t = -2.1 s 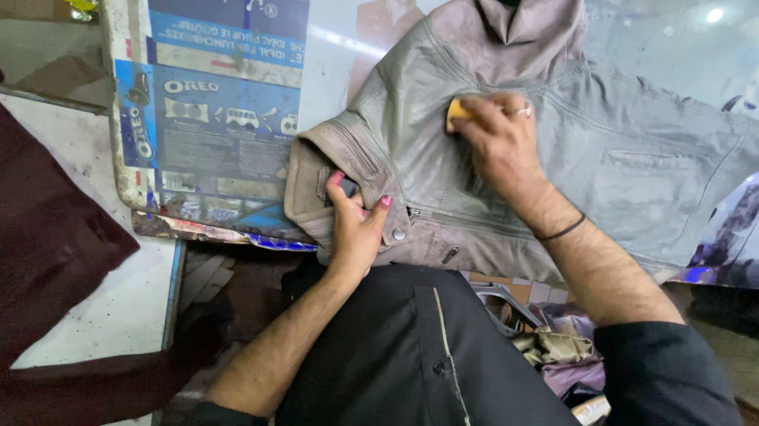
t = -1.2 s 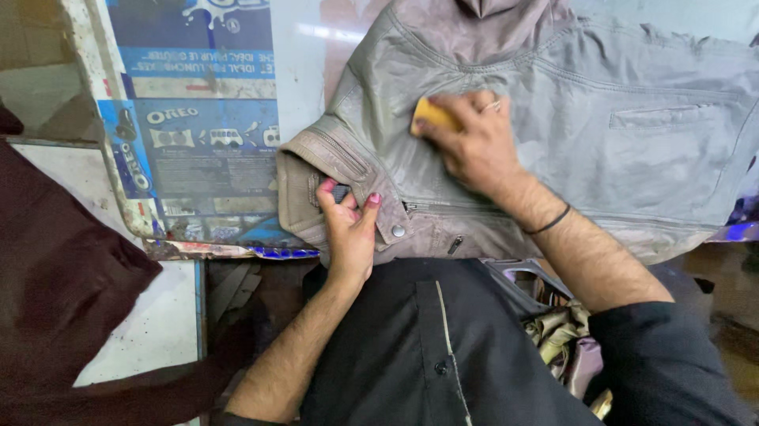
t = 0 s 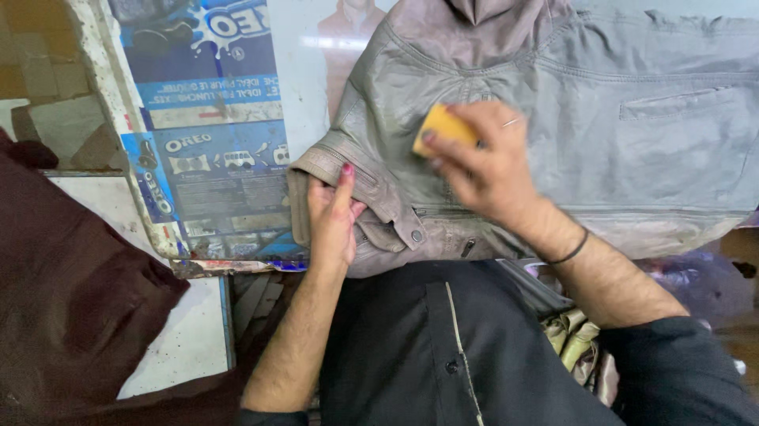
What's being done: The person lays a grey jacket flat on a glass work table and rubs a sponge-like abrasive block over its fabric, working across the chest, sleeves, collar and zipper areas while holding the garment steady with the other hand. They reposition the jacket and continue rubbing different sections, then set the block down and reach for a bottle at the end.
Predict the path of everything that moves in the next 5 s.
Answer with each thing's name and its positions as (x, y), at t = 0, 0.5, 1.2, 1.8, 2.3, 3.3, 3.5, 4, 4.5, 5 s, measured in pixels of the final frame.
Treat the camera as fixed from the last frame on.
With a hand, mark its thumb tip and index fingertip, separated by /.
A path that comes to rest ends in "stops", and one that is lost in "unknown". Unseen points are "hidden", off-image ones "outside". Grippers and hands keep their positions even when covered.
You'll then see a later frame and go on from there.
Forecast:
grey leather jacket: (557, 178) (550, 178) (548, 170) (536, 167) (527, 162) (541, 152) (544, 158) (556, 131) (557, 134) (568, 132)
yellow sponge with grey-stained face: (444, 130) (392, 142) (378, 84) (392, 99) (334, 120) (358, 136) (322, 120) (429, 118) (391, 130) (457, 112)
left hand: (347, 173)/(341, 158) (326, 165)/(326, 149) (327, 162)/(324, 142) (322, 152)/(329, 140) (319, 149)/(330, 145) (325, 150)/(329, 144) (326, 151)/(329, 142) (347, 152)/(347, 139) (350, 151)/(351, 140) (412, 182)/(372, 166)
right hand: (444, 159)/(438, 140) (405, 149)/(393, 138) (386, 112)/(372, 104) (396, 131)/(377, 115) (359, 129)/(339, 134) (380, 150)/(361, 153) (352, 128)/(332, 129) (454, 140)/(425, 136) (410, 132)/(388, 131) (465, 139)/(451, 125)

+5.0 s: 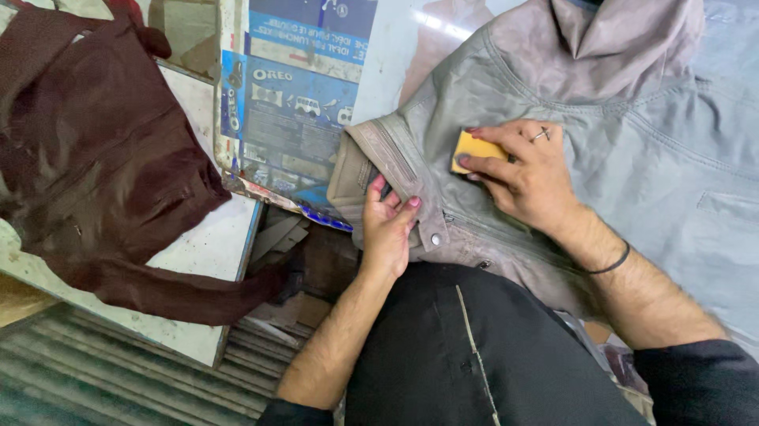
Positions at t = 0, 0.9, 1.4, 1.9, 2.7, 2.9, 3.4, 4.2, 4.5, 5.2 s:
grey leather jacket: (587, 213) (580, 223) (579, 226) (576, 238) (582, 238) (575, 246) (566, 242) (542, 242) (555, 242) (545, 235)
yellow sponge with grey-stained face: (476, 154) (428, 193) (447, 228) (435, 233) (455, 208) (427, 232) (457, 186) (407, 171) (461, 172) (373, 148)
left hand: (418, 199)/(392, 169) (404, 206)/(379, 167) (401, 204)/(379, 174) (406, 215)/(388, 195) (402, 216)/(379, 191) (399, 220)/(377, 194) (388, 220)/(377, 191) (360, 188)/(368, 164) (351, 173)/(366, 155) (346, 155)/(357, 139)
right hand: (475, 181)/(464, 165) (449, 209)/(426, 199) (463, 242)/(442, 232) (457, 247)/(432, 235) (461, 240)/(438, 225) (443, 251)/(424, 240) (447, 208)/(437, 198) (420, 195)/(399, 181) (450, 189)/(448, 174) (381, 161)/(370, 147)

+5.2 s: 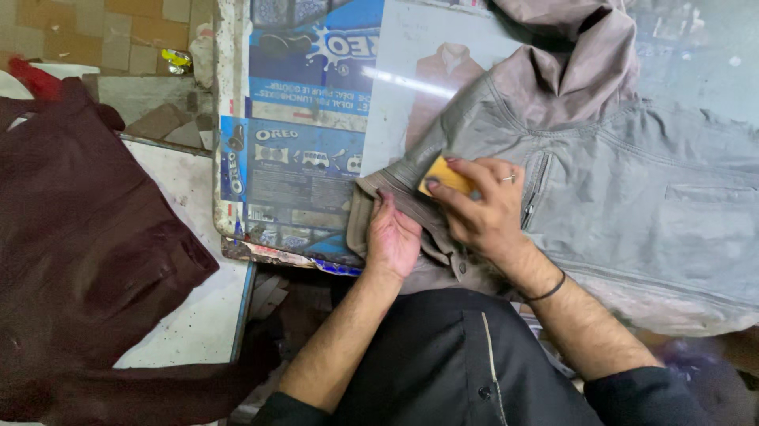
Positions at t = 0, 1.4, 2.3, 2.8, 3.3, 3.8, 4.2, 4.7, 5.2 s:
grey leather jacket: (575, 237) (576, 238) (563, 231) (570, 227) (566, 233) (560, 236) (590, 239) (578, 230) (563, 233)
yellow sponge with grey-stained face: (444, 178) (600, 268) (535, 119) (513, 101) (504, 108) (502, 94) (575, 136) (546, 127) (648, 195)
left hand: (388, 194)/(394, 177) (403, 217)/(380, 198) (489, 72)/(490, 71) (490, 64)/(494, 61) (487, 64)/(488, 64) (482, 66)/(484, 66) (490, 62)/(490, 62) (485, 72)/(495, 40) (484, 75)/(493, 45)
right hand: (449, 189)/(445, 176) (600, 279)/(628, 267) (510, 134)/(524, 115) (500, 117)/(507, 98) (482, 118)/(488, 104) (478, 110)/(486, 99) (550, 144)/(565, 132) (536, 141)/(543, 124) (633, 204)/(655, 195)

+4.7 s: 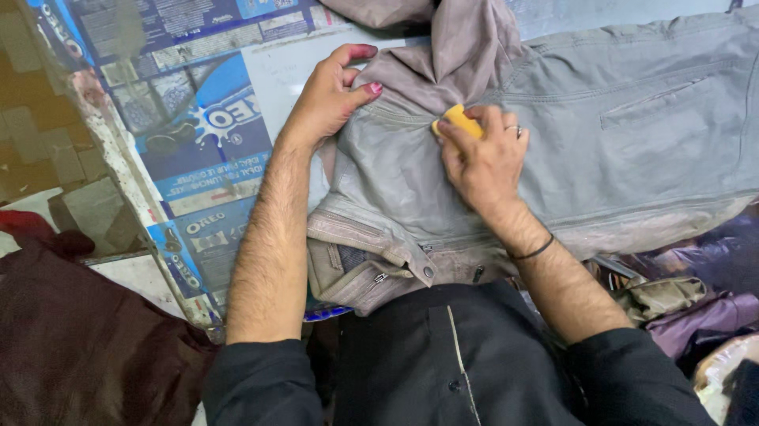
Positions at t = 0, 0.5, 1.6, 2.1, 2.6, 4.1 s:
grey leather jacket: (540, 189) (530, 197) (534, 181) (500, 73) (521, 49) (593, 73)
yellow sponge with grey-stained face: (457, 123) (577, 152) (679, 199) (746, 44) (756, 36) outside
right hand: (454, 138)/(452, 122) (568, 165)/(584, 150) (710, 216)/(718, 195) outside outside outside

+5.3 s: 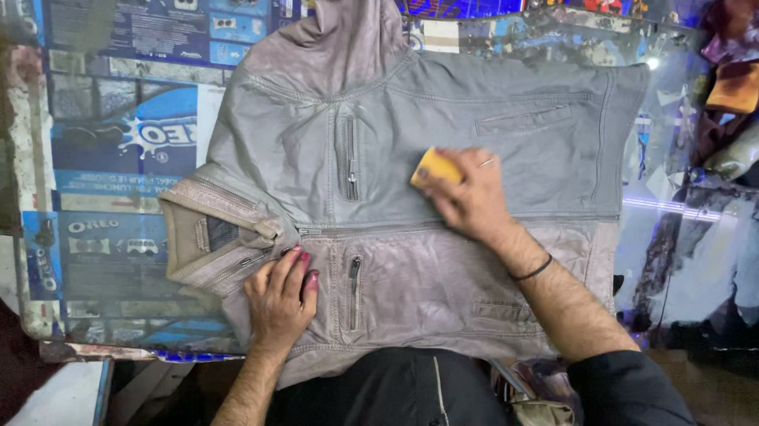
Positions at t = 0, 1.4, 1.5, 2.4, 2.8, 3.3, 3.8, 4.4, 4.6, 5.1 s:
yellow sponge with grey-stained face: (435, 172) (374, 191) (392, 165) (359, 88) (407, 120) (445, 130) (443, 123) (413, 103) (407, 155) (603, 265)
right hand: (443, 176)/(433, 161) (375, 198)/(367, 185) (385, 183)/(377, 171) (337, 108)/(339, 98) (392, 135)/(397, 119) (440, 139)/(442, 129) (447, 129)/(450, 119) (408, 117)/(410, 105) (402, 168)/(403, 152) (596, 269)/(613, 260)

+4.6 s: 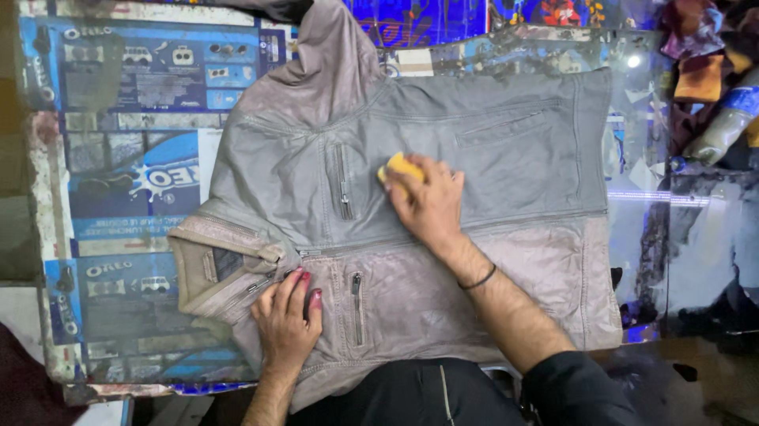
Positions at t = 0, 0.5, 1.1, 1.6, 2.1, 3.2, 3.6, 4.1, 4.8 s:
grey leather jacket: (415, 237) (415, 237) (438, 228) (449, 230) (456, 191) (451, 186) stops
yellow sponge with grey-stained face: (401, 172) (597, 254) (617, 262) (623, 247) (634, 191) (715, 261) (742, 285) stops
left hand: (317, 296)/(307, 276) (322, 299)/(310, 280) (351, 296)/(335, 272) (385, 296)/(358, 266) (385, 251)/(358, 219) (369, 255)/(351, 231) (369, 247)/(354, 221) (376, 240)/(360, 214) (372, 247)/(355, 219)
right hand: (397, 185)/(396, 170) (596, 261)/(611, 251) (623, 273)/(648, 260) (633, 256)/(656, 239) (662, 200)/(678, 179) (751, 189)/outside (755, 37)/outside (748, 19)/(758, 11) (728, 92)/outside

